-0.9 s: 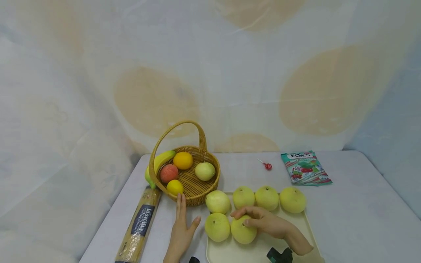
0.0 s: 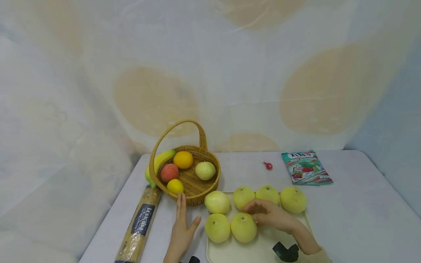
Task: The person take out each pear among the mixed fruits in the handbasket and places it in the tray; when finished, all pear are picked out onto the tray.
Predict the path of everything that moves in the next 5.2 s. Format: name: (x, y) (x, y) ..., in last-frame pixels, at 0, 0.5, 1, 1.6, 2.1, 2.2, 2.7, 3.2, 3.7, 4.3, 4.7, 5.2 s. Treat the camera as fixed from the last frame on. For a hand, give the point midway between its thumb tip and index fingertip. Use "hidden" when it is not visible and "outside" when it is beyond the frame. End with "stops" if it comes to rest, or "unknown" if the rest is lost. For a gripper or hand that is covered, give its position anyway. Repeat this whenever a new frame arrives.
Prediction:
right hand: (249, 214) (252, 210) (250, 202) (240, 180) (236, 169) (234, 169) (229, 165) (227, 164) (224, 163) (218, 163) (216, 162) (211, 160)

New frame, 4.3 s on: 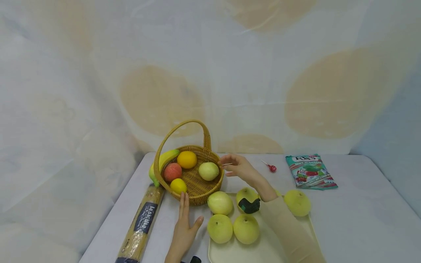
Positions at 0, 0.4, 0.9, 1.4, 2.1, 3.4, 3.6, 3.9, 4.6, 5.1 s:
right hand: (222, 164) (220, 163) (215, 160) (211, 159) (209, 161) (204, 160) (203, 160) (202, 159) (200, 162) (200, 166)

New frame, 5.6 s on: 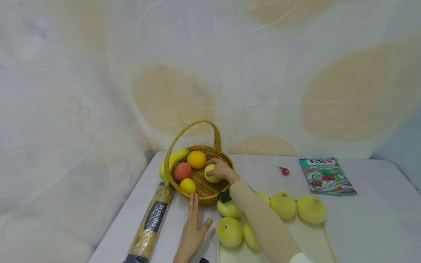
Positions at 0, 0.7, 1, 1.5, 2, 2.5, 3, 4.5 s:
pale yellow oval pear: (213, 173) (210, 169) (210, 169) (215, 168) (223, 167) (231, 167) (244, 168) (254, 179)
right hand: (207, 169) (205, 163) (205, 162) (210, 160) (221, 157) (228, 157) (242, 158) (252, 168)

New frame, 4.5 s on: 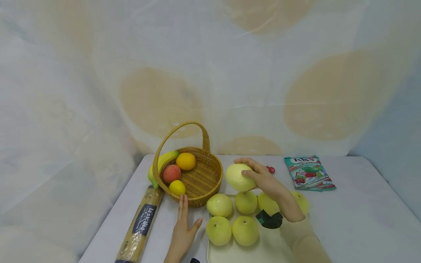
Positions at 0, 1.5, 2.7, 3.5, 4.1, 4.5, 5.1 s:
pale yellow oval pear: (241, 178) (259, 193) (274, 203) (276, 213) (278, 219) (279, 220) (277, 226)
right hand: (239, 166) (257, 182) (270, 191) (273, 200) (273, 206) (274, 206) (272, 216)

